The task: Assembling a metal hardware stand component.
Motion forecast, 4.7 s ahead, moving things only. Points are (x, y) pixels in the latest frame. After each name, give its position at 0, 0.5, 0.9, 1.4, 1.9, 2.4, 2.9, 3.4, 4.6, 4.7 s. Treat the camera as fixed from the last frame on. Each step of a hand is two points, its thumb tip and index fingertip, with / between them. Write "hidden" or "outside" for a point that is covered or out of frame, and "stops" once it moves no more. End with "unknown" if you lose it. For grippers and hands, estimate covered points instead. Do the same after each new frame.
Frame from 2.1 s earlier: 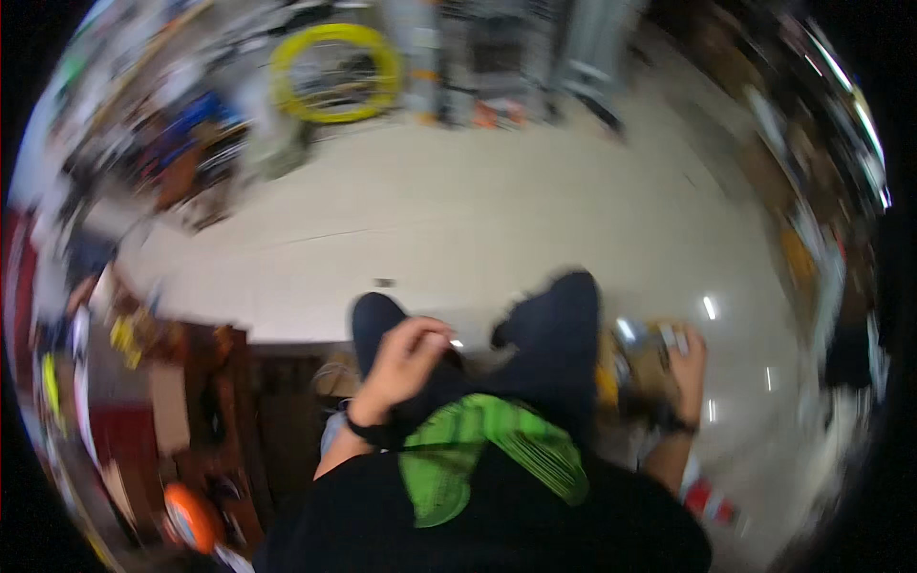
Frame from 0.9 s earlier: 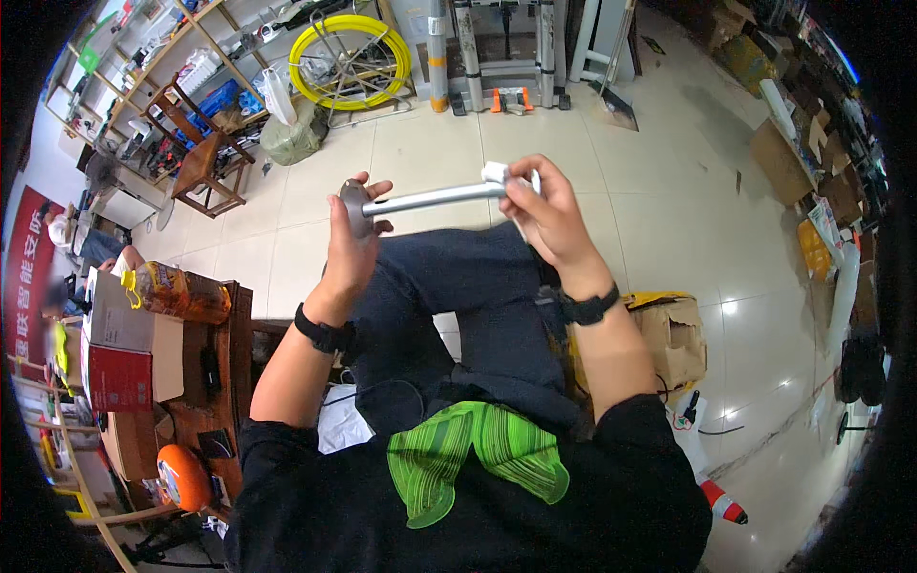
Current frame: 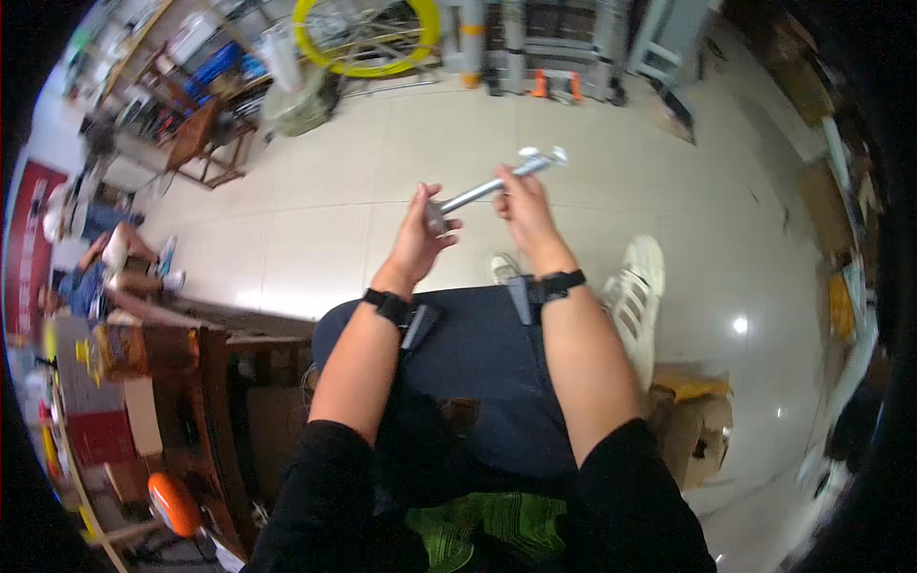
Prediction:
silver metal stand pole with round base: (477, 192) (493, 199) (432, 202) (438, 227) (452, 228) (455, 229) (460, 228) (440, 222) (447, 216) (449, 217)
small silver swivel head with knob: (537, 162) (536, 184) (496, 197) (498, 232) (501, 235) (507, 225) (515, 220) hidden (501, 215) (507, 216)
left hand: (431, 193)/(453, 199) (447, 207)/(446, 192) (379, 203)/(381, 187) (368, 201)/(391, 180) (398, 197)/(413, 186) (406, 197)/(419, 202) (402, 197)/(422, 202) (381, 201)/(404, 188) (393, 190)/(409, 186) (390, 189)/(407, 183)
right hand: (508, 169)/(507, 181) (545, 167)/(526, 185) (517, 177)/(492, 202) (485, 233)/(486, 240) (478, 252)/(493, 248) (485, 240)/(501, 233) (496, 216)/(499, 224) (493, 211)/(498, 228) (488, 221)/(500, 227) (487, 219)/(499, 226)

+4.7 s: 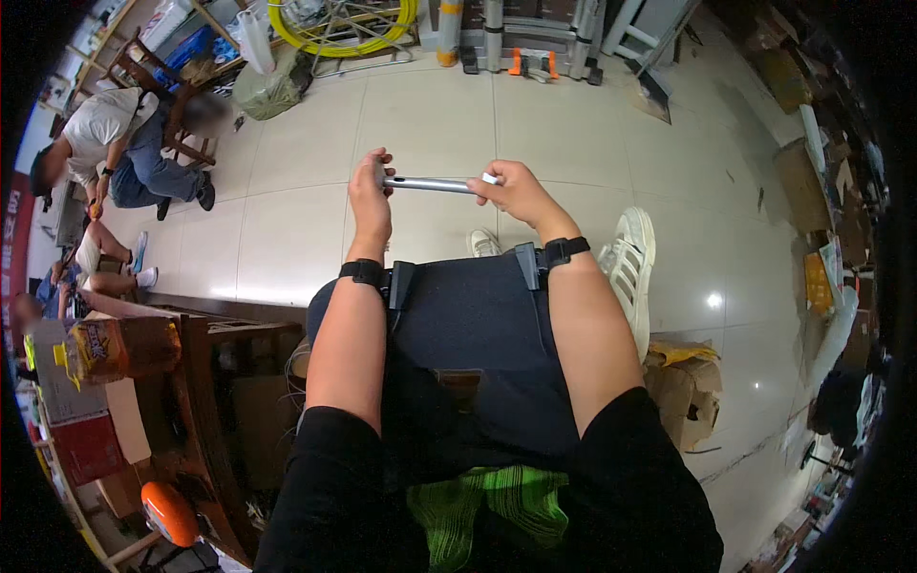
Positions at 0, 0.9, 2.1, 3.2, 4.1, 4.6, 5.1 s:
silver metal stand pole with round base: (430, 183) (434, 185) (488, 182) (422, 173) (436, 166) (425, 173) (451, 173)
small silver swivel head with knob: (490, 180) (490, 174) (471, 116) (363, 157) (375, 157) (365, 174) (396, 176)
left hand: (369, 157)/(385, 151) (375, 162)/(389, 160) (444, 190)/(439, 174) (360, 165)/(376, 166) (366, 159)/(385, 166) (360, 161)/(361, 155) (391, 161)/(388, 166)
right hand: (471, 184)/(482, 191) (475, 177)/(483, 180) (482, 163)/(467, 177) (469, 186)/(473, 177) (489, 167)/(484, 167) (481, 166)/(475, 161) (508, 169)/(504, 153)

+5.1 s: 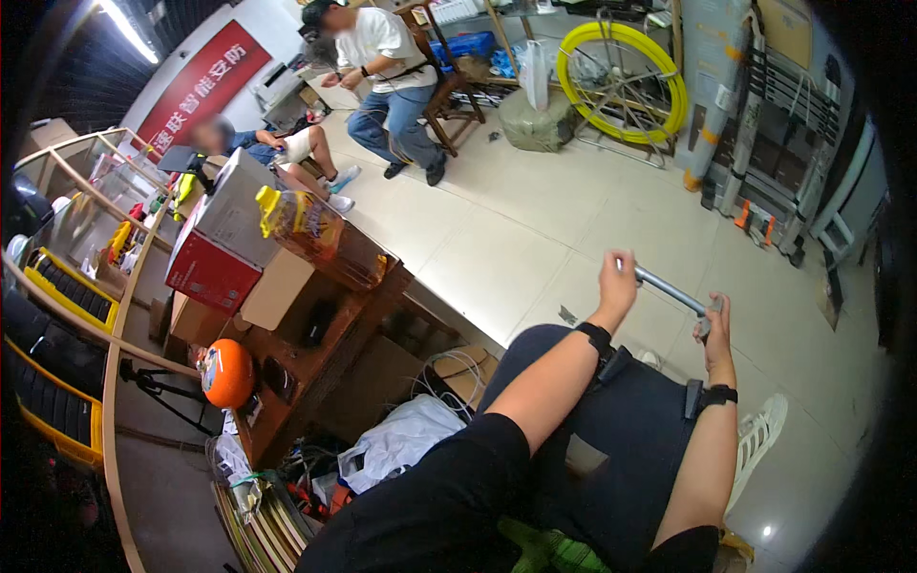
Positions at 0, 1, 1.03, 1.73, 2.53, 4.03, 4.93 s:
small silver swivel head with knob: (626, 266) (641, 252) (642, 251) (638, 253) (630, 258) (627, 259) (640, 257)
left hand: (629, 253)/(624, 254) (638, 252)/(650, 269) (639, 251)/(649, 267) (640, 251)/(646, 264) (617, 243)/(628, 243) (619, 242)/(626, 251) (649, 255)/(649, 258)

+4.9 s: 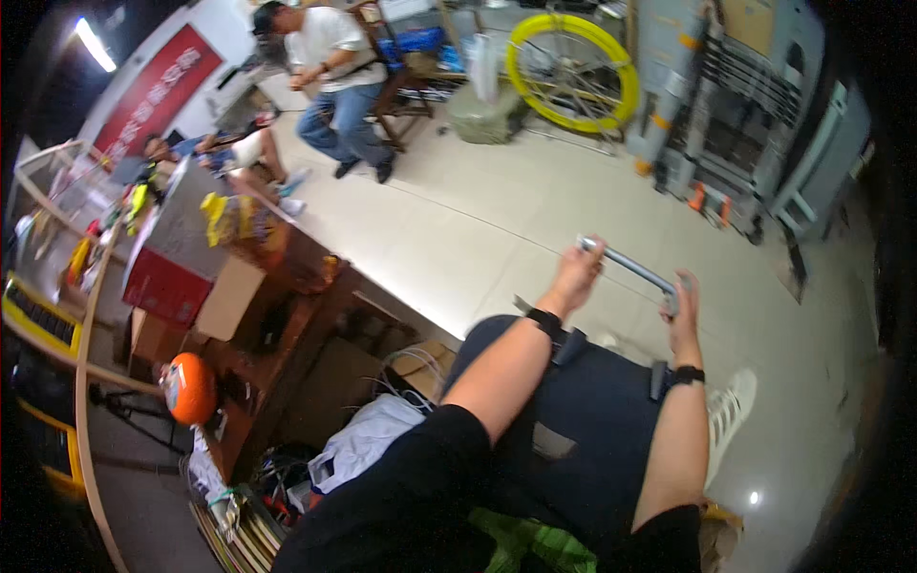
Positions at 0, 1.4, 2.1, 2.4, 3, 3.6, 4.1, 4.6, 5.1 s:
silver metal stand pole with round base: (638, 269) (615, 273) (613, 273) (600, 266) (612, 270) (617, 268) (620, 263) (610, 256) (622, 270)
small silver swivel head with knob: (590, 245) (574, 246) (571, 243) (553, 237) (570, 245) (576, 237) (580, 229) (570, 222) (585, 243)
left hand: (599, 242)/(599, 245) (591, 246)/(589, 249) (568, 230)/(585, 238) (548, 229)/(571, 237) (566, 233)/(582, 241) (564, 231)/(584, 227) (570, 233)/(582, 241) (569, 235)/(574, 224) (577, 238)/(590, 235)
right hand: (676, 284)/(676, 272) (655, 281)/(649, 285) (662, 278)/(640, 292) (643, 272)/(634, 277) (652, 283)/(647, 279) (661, 278)/(640, 284) (662, 278)/(643, 282) (656, 272)/(638, 273) (664, 282)/(650, 283)

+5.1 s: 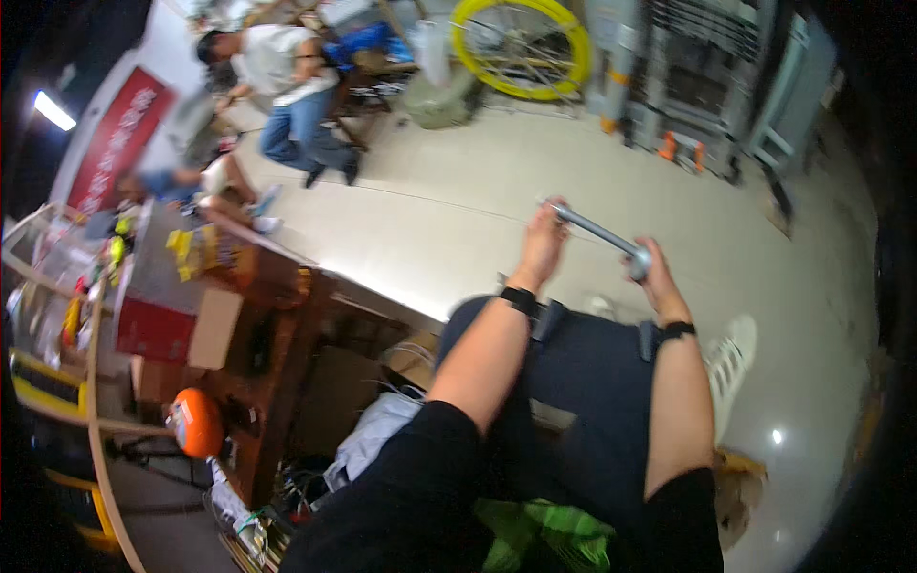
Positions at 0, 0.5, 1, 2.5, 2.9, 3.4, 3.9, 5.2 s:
silver metal stand pole with round base: (602, 232) (595, 238) (596, 230) (596, 233) (598, 234) (599, 233) (598, 233) (574, 224)
small silver swivel head with knob: (559, 211) (549, 211) (550, 206) (549, 211) (551, 214) (549, 213) (549, 211) (522, 217)
left hand: (549, 206)/(563, 201) (538, 203)/(546, 199) (546, 199)/(554, 195) (539, 204)/(546, 208) (540, 203)/(547, 211) (540, 206)/(549, 207) (541, 204)/(541, 207) (536, 211)/(535, 210)
right hand: (648, 239)/(634, 242) (639, 241)/(627, 253) (644, 240)/(631, 249) (637, 244)/(632, 239) (639, 245)/(638, 238) (637, 241)/(635, 239) (636, 241)/(636, 237) (681, 221)/(693, 201)

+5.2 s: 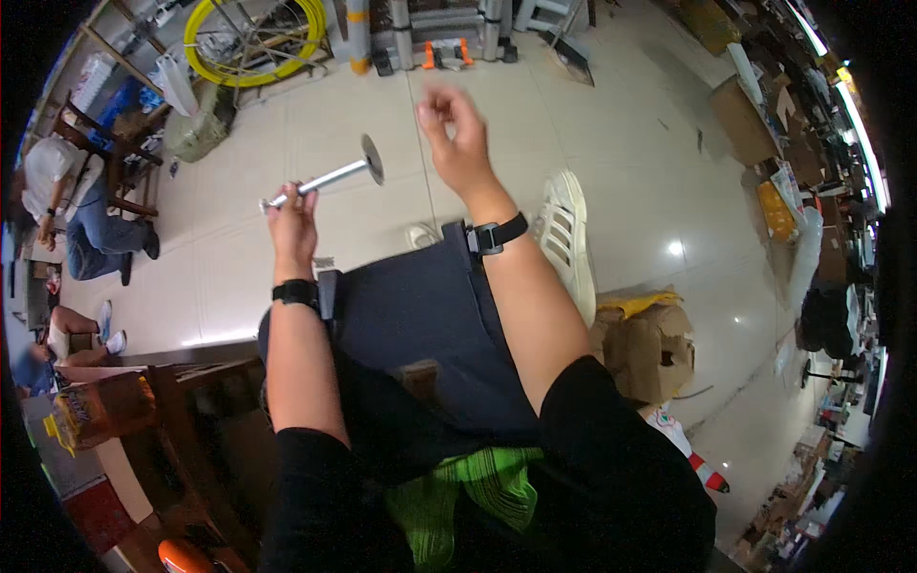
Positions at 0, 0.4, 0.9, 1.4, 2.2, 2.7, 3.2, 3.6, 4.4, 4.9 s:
silver metal stand pole with round base: (334, 176) (336, 166) (346, 163) (339, 161) (327, 171) (342, 167) (353, 176) stops
small silver swivel head with knob: (281, 201) (278, 191) (287, 186) (281, 185) (273, 195) (295, 199) (297, 192) (293, 175) (298, 171) (295, 167)
left hand: (290, 187)/(291, 186) (288, 175)/(289, 172) (298, 172)/(298, 171) (291, 171)/(293, 170) (298, 193)/(296, 192) (301, 182)/(303, 184) (314, 178)/(317, 179) (281, 179)/(307, 174) (309, 182)/(294, 175) (298, 179)/(292, 173)
right hand: (420, 115)/(429, 89) (475, 265)/(501, 235) (487, 332)/(520, 288) (487, 371)/(519, 317) (457, 444)/(488, 389) (352, 128)/(350, 134) (395, 148)/(395, 134) (393, 172)/(388, 162) (397, 169)/(389, 158) (400, 165)/(391, 156)

